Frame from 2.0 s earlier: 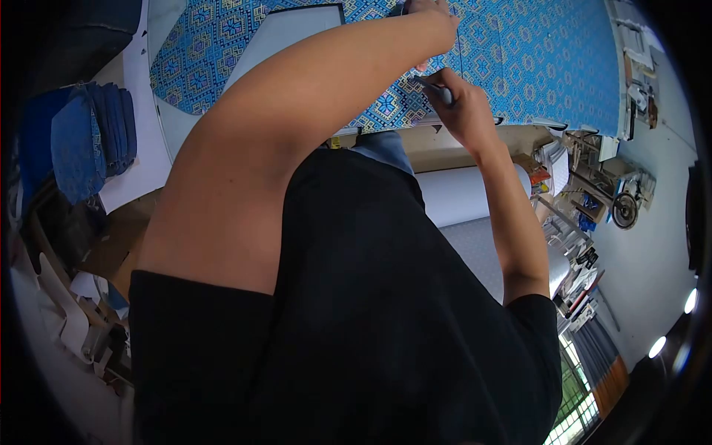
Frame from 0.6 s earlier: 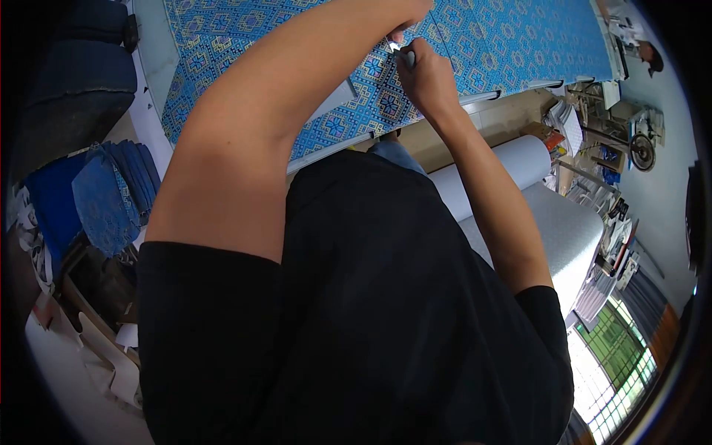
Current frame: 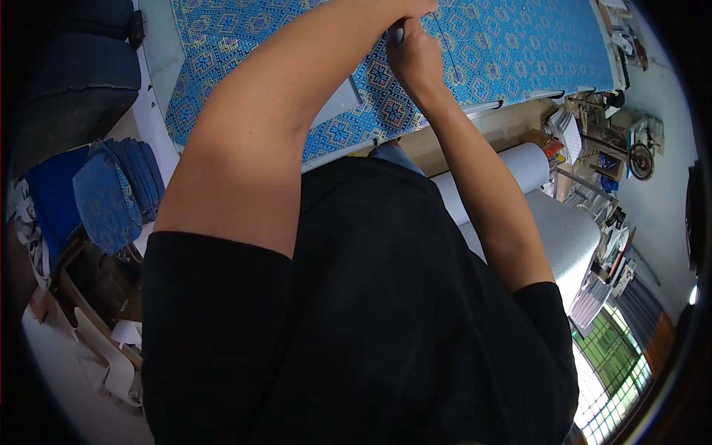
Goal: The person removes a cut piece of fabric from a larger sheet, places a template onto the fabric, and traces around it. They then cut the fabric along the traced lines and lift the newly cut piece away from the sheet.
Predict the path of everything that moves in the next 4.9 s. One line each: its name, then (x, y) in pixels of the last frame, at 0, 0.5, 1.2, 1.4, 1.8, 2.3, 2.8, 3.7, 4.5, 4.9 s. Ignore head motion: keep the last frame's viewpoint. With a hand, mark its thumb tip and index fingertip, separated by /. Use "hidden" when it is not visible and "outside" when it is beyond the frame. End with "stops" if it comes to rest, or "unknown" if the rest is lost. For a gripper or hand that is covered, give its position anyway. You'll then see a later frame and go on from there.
grey utility knife: (398, 33) (401, 34) (399, 27) (432, 62) (447, 50) (484, 64) (528, 36) stops
cut piece of blue patterned fabric: (392, 78) (392, 78) (392, 78) (392, 78) (392, 78) (392, 78) (421, 56) (347, 23) (365, 2) outside
left hand: (401, 35)/(409, 12) (393, 25)/(398, 4) (391, 20)/(393, 0) (383, 14)/outside (378, 44)/(378, 29) (414, 53)/(412, 29) (455, 35)/(437, 14) (386, 31)/(378, 25) (405, 5)/outside outside
right hand: (389, 36)/(398, 27) (390, 35)/(404, 34) (392, 28)/(402, 22) (418, 55)/(424, 46) (439, 66)/(444, 48) (481, 87)/(481, 68) (521, 38)/(523, 25) (524, 40)/(527, 27) stops

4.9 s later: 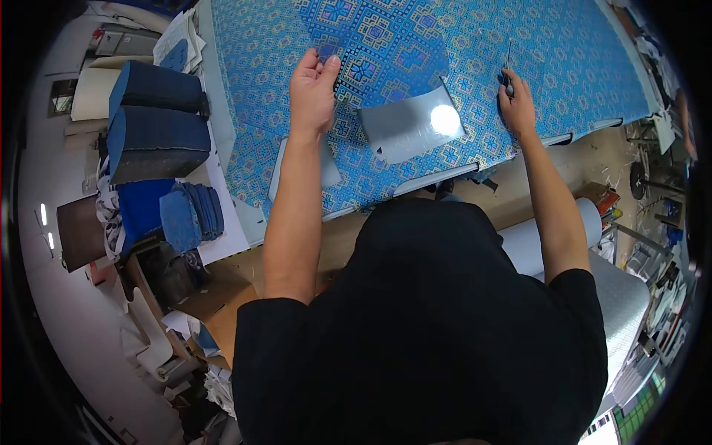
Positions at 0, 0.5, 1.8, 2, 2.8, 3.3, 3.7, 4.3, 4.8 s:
grey utility knife: (507, 85) (507, 85) (507, 82) (497, 89) (535, 102) (532, 103) stops
cut piece of blue patterned fabric: (376, 47) (389, 39) (294, 115) (305, 104) (440, 121) (411, 136) (397, 133) (420, 136) (430, 124)
left hand: (337, 57)/(340, 48) (338, 46)/(342, 38) (235, 136)/(233, 125) (246, 124)/(243, 113) (421, 84)/(418, 75) (423, 122)/(410, 96) (417, 127)/(401, 106) (408, 120)/(392, 99) (381, 133)/(363, 104)
right hand: (503, 88)/(504, 71) (503, 88)/(504, 70) (503, 86)/(502, 70) (496, 97)/(492, 81) (526, 113)/(532, 97) (518, 113)/(531, 93) (501, 116)/(516, 101) (478, 112)/(486, 131) (481, 119)/(467, 115)

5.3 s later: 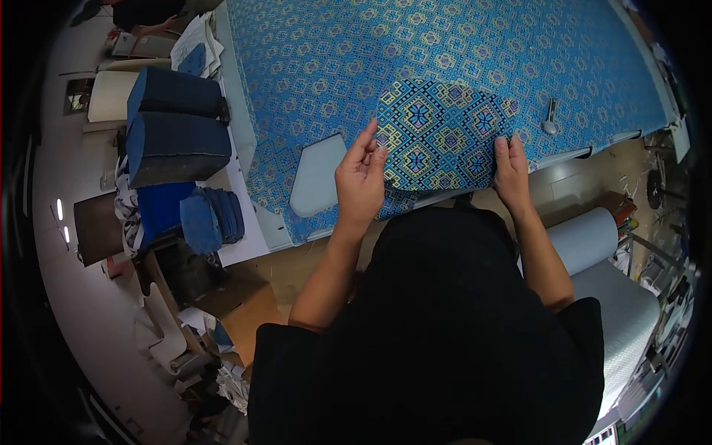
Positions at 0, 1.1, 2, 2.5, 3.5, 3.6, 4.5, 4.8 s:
cut piece of blue patterned fabric: (443, 135) (440, 135) (418, 133) (421, 141) (429, 145) (423, 145) (272, 167) (269, 173)
left hand: (386, 150)/(373, 121) (392, 149)/(376, 117) (364, 120)/(360, 105) (362, 127)/(356, 111) (370, 164)/(361, 152) (370, 167)/(363, 156) (262, 173)/(249, 169) (381, 162)/(375, 145)
right hand: (499, 136)/(487, 130) (493, 119)/(486, 115) (487, 138)/(490, 100) (491, 130)/(493, 102) (462, 103)/(468, 79) (455, 108)/(462, 84) (531, 135)/(529, 128) (541, 141)/(536, 136)

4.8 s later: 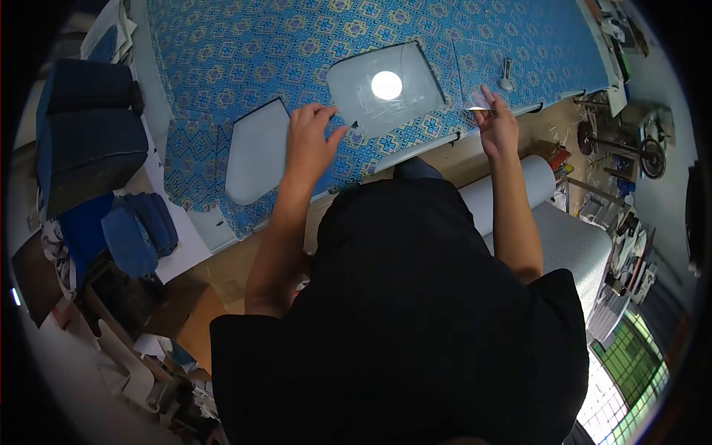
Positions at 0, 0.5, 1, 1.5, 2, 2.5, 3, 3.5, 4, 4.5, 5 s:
grey utility knife: (505, 76) (505, 76) (502, 74) (544, 83) (551, 74) (551, 60) (539, 73) stops
clear acrylic template: (421, 85) (447, 75) (447, 75) (452, 76) (453, 76) (482, 78) (471, 80) (469, 79) (466, 80) (460, 80) (458, 80)
left hand: (336, 125)/(328, 107) (348, 130)/(343, 132) (410, 130)/(400, 116) (470, 100)/(460, 68) (473, 100)/(455, 67) (505, 92)/(488, 64) (494, 96)/(477, 68) (495, 96)/(478, 70) (497, 96)/(480, 72) unknown
right hand: (503, 98)/(494, 92) (509, 78)/(517, 98) (496, 70)/(508, 82) (542, 77)/(533, 80) (552, 75)/(546, 65) (542, 80)/(542, 69) (527, 90)/(530, 79) (526, 88)/(529, 79) stops

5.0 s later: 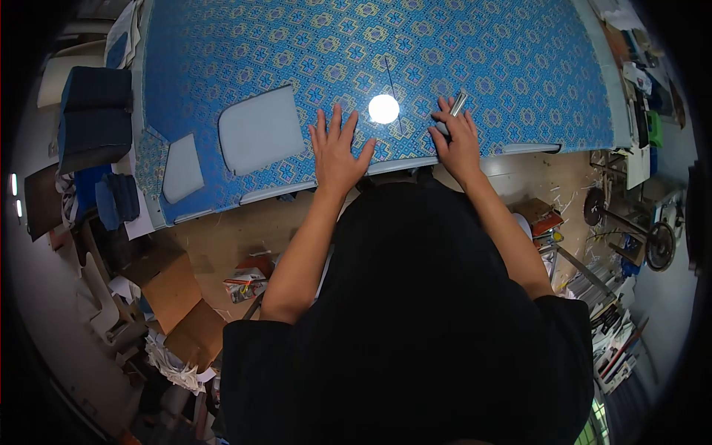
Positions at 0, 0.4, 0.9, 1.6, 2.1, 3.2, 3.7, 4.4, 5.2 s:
grey utility knife: (454, 110) (453, 109) (453, 108) (454, 109) (457, 105) (499, 153) (493, 136) (469, 132) (466, 129)
clear acrylic template: (384, 118) (384, 118) (383, 119) (382, 117) (382, 118) (397, 104) stops
right hand: (433, 129)/(435, 116) (432, 128)/(435, 116) (432, 128)/(434, 114) (432, 128)/(435, 113) (432, 128)/(436, 114) (490, 146)/(491, 143) (488, 129)/(492, 128) (463, 133)/(471, 129) (457, 127)/(467, 122)

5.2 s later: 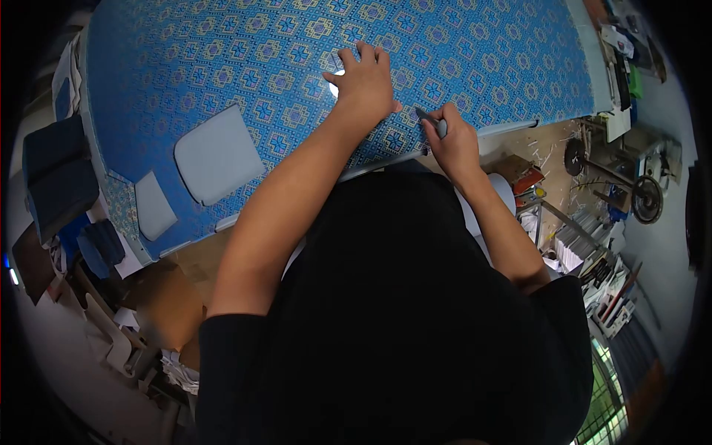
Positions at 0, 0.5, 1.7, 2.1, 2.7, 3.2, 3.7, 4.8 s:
grey utility knife: (433, 122) (404, 41) (396, 26) (395, 28) (397, 28) (390, 31) hidden hidden
left hand: (397, 103)/(378, 48) (396, 105)/(379, 48) (382, 105)/(364, 54) (382, 104)/(354, 57) (374, 103)/(333, 66) stops
right hand: (423, 121)/(433, 115) (393, 43)/(406, 36) (398, 34)/(391, 26) (396, 36)/(389, 27) (400, 36)/(396, 27) (392, 38)/(386, 29) unknown

